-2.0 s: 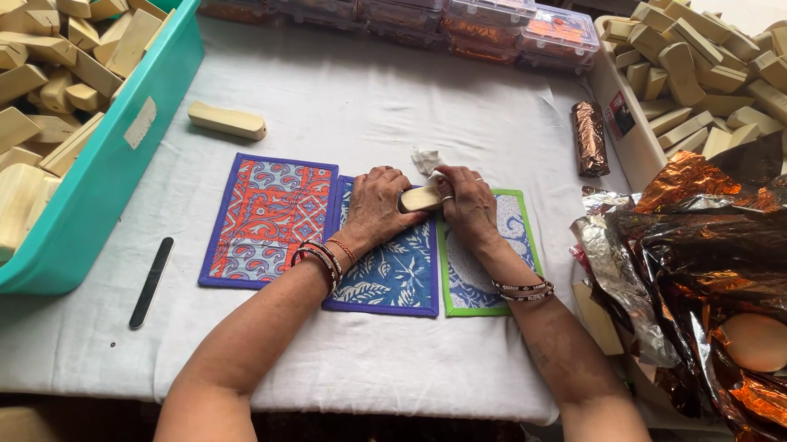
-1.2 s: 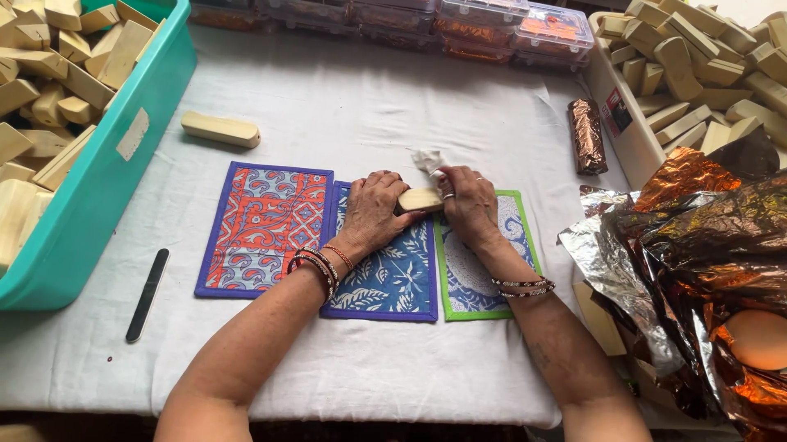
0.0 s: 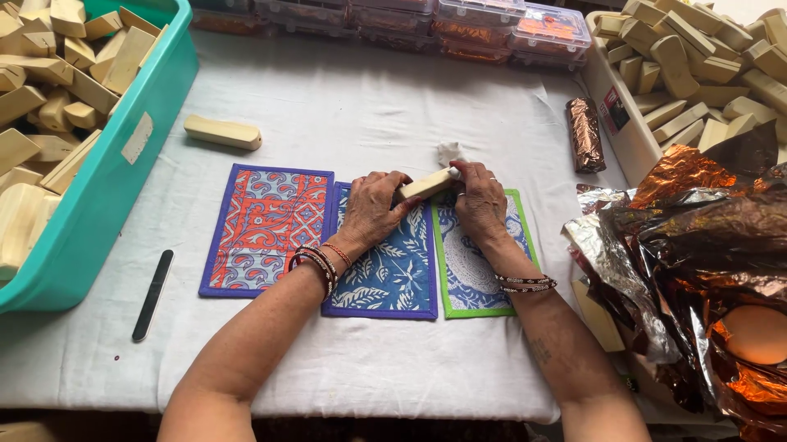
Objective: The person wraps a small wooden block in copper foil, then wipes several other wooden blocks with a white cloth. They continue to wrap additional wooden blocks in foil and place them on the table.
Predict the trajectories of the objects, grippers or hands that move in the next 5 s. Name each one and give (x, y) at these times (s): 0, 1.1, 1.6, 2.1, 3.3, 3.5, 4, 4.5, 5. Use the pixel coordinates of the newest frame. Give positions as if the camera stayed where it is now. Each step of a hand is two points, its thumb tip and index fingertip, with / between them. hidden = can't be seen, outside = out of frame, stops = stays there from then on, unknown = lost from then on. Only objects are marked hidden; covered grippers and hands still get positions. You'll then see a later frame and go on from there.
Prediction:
pale wooden block: (427, 185) (423, 190) (415, 181) (411, 183) (411, 186) (409, 184) (330, 162) (337, 159) (337, 159)
pale wooden block: (223, 133) (223, 133) (223, 133) (215, 135) (413, 171) (413, 168) (380, 139) (401, 168) (421, 196)
white cloth: (450, 157) (395, 182) (452, 156) (446, 160) (457, 143) (456, 144) (458, 145) (407, 180) (450, 152)
left hand: (419, 197)/(405, 181) (402, 206)/(397, 186) (390, 183)/(380, 158) (272, 153)/(255, 135) (398, 196)/(405, 165) (392, 195)/(402, 165) (375, 164)/(365, 147) (403, 215)/(405, 189) (412, 200)/(398, 192)
right hand: (466, 190)/(454, 160) (420, 203)/(407, 177) (463, 188)/(454, 164) (455, 188)/(448, 166) (457, 174)/(455, 152) (456, 174)/(454, 153) (458, 176)/(454, 154) (417, 206)/(413, 179) (445, 182)/(446, 163)

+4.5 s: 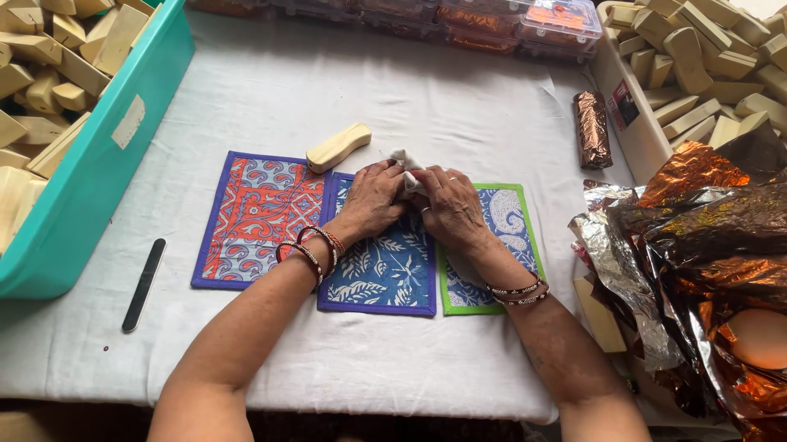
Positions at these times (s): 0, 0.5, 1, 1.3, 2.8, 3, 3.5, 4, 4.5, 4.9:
pale wooden block: (403, 159) (422, 189) (415, 182) (426, 183) (412, 184) (406, 185) (420, 177) (423, 178) (418, 186) (413, 185)
white cloth: (408, 172) (454, 144) (428, 160) (461, 142) (426, 159) (411, 158) (451, 153) (400, 170) (445, 143) (430, 161)
left hand: (403, 208)/(406, 180) (413, 192)/(399, 184) (402, 182)/(402, 169) (419, 206)/(403, 176) (411, 200)/(403, 179) (410, 198)/(401, 184) (409, 192)/(402, 169) (400, 200)/(394, 173) (410, 197)/(399, 178) (409, 194)/(398, 176)
right hand: (418, 199)/(414, 170) (448, 175)/(449, 155) (439, 183)/(435, 163) (463, 167)/(462, 152) (450, 193)/(436, 166) (431, 194)/(422, 170) (464, 176)/(462, 157) (426, 196)/(411, 176) (456, 178)/(452, 154) (446, 187)/(437, 164)

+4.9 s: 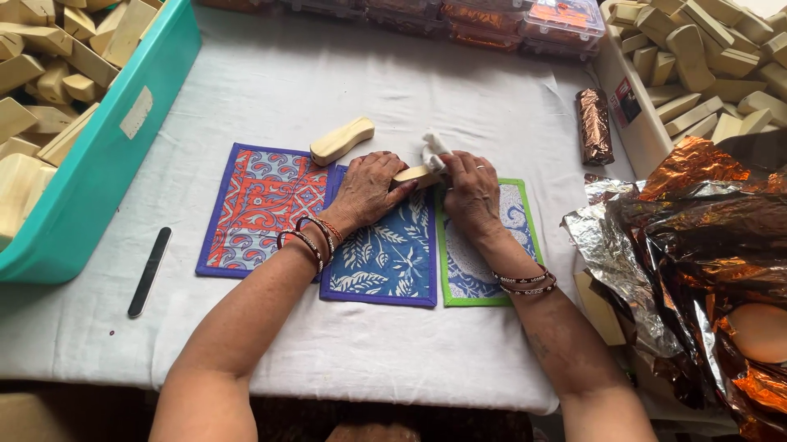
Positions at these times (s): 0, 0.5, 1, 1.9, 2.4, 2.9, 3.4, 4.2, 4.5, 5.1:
pale wooden block: (342, 140) (342, 140) (342, 140) (342, 140) (342, 140) (342, 140) (342, 140) (342, 140) (351, 139) (420, 183)
pale wooden block: (418, 176) (419, 174) (428, 167) (421, 174) (424, 172) (422, 173) (395, 151) (353, 118) (357, 119) (422, 167)
white cloth: (434, 153) (418, 151) (449, 145) (437, 138) (447, 150) (420, 155) (402, 160) (446, 151) (447, 151) (453, 130)
left hand: (413, 186)/(403, 169) (409, 177)/(400, 173) (409, 183)/(407, 158) (408, 185)/(403, 160) (412, 190)/(407, 160) (406, 173)/(402, 170) (403, 182)/(399, 146) (340, 129)/(334, 119) (354, 150)/(350, 120) (409, 184)/(415, 160)
right hand: (450, 180)/(442, 157) (443, 172)/(437, 153) (468, 176)/(459, 147) (454, 168)/(450, 147) (467, 181)/(463, 154) (443, 178)/(438, 157) (426, 187)/(421, 165) (452, 161)/(462, 157) (453, 162)/(462, 157) (457, 159)/(463, 147)

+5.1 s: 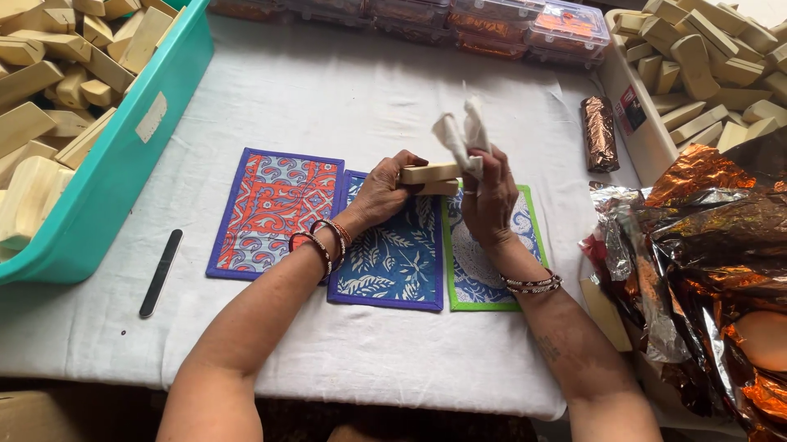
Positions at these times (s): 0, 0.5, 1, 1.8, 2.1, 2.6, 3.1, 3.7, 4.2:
pale wooden block: (430, 188) (428, 183) (427, 186) (422, 186) (421, 183) (416, 185) (458, 146) (431, 173) (440, 170)
pale wooden block: (430, 172) (426, 168) (429, 169) (417, 167) (412, 158) (408, 160) (419, 167) (430, 191) (434, 190)
white cloth: (464, 136) (444, 153) (466, 146) (441, 151) (448, 148) (524, 161) stops
left hand: (417, 189)/(423, 165) (416, 181)/(411, 159) (424, 204)/(412, 157) (409, 176)/(406, 161) (396, 158)/(397, 139) (381, 142)/(384, 138) (399, 161)/(396, 130) (424, 204)/(427, 163) (427, 204)/(428, 159)
right hand: (466, 165)/(473, 153) (457, 176)/(459, 158) (478, 161)/(484, 154) (432, 201)/(438, 169) (454, 183)/(452, 163) (436, 188)/(442, 165) (477, 156)/(478, 143) (456, 167)/(454, 165) (449, 178)/(451, 161)

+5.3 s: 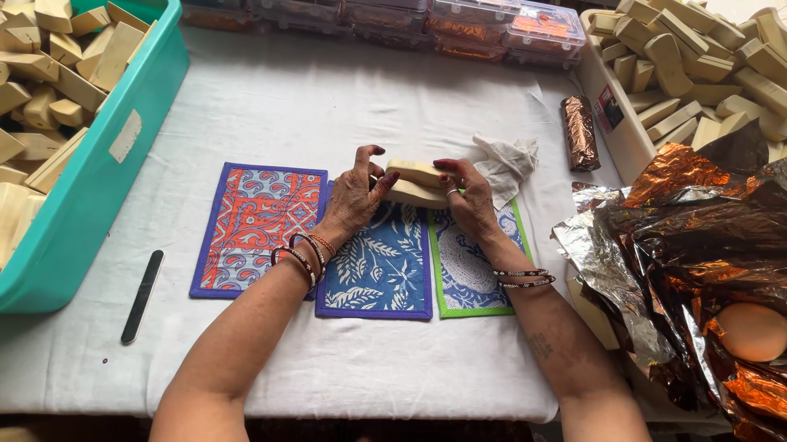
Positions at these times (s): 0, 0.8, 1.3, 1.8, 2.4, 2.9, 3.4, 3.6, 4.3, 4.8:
white cloth: (505, 165) (505, 165) (499, 154) (399, 178) (393, 194) (435, 164) (430, 170) (434, 166) (504, 171) (507, 166)
left hand: (396, 173)/(381, 154) (411, 203)/(404, 165) (394, 209)/(397, 164) (407, 214)/(384, 140) (413, 217)/(384, 140) (409, 218)/(394, 139) (408, 215)/(394, 142) (412, 215)/(390, 139) (407, 202)/(403, 153) (401, 203)/(400, 164)
right hand: (443, 174)/(438, 161) (417, 209)/(412, 172) (481, 172)/(485, 159) (407, 203)/(402, 181) (404, 206)/(396, 178) (448, 180)/(447, 155) (445, 185)/(440, 158) (447, 184)/(444, 150) (444, 179)/(466, 140) (426, 190)/(429, 159)

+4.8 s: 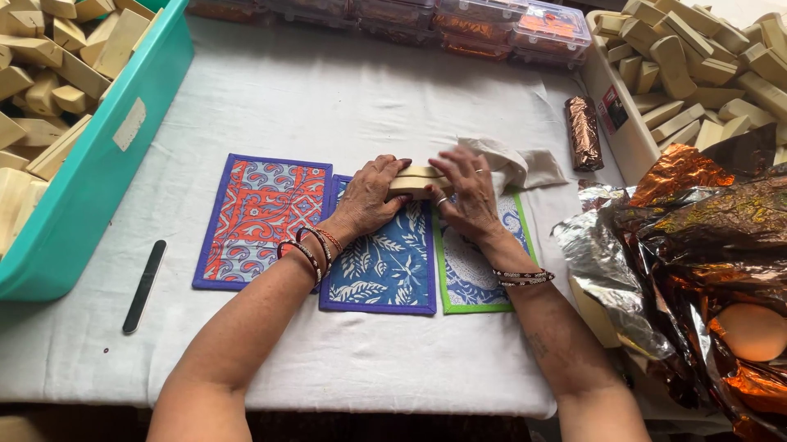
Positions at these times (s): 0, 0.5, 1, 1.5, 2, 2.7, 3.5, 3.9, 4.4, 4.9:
white cloth: (514, 166) (492, 159) (414, 182) (413, 184) (457, 157) (452, 162) (512, 157) (514, 173) (514, 173) (502, 165)
left hand: (407, 200)/(408, 161) (407, 204)/(398, 163) (409, 206)/(399, 146) (411, 211)/(405, 153) (416, 214)/(405, 145) (415, 213)/(405, 141) (415, 209)/(406, 145) (417, 196)/(398, 142) (412, 183)/(409, 169) (411, 203)/(417, 170)
right hand: (433, 187)/(436, 157) (496, 171)/(499, 158) (423, 196)/(419, 174) (435, 192)/(431, 164) (470, 164)/(468, 153) (460, 166)/(460, 153) (482, 163)/(492, 144) (435, 192)/(438, 163) (443, 175)/(445, 159) (489, 169)/(494, 160)

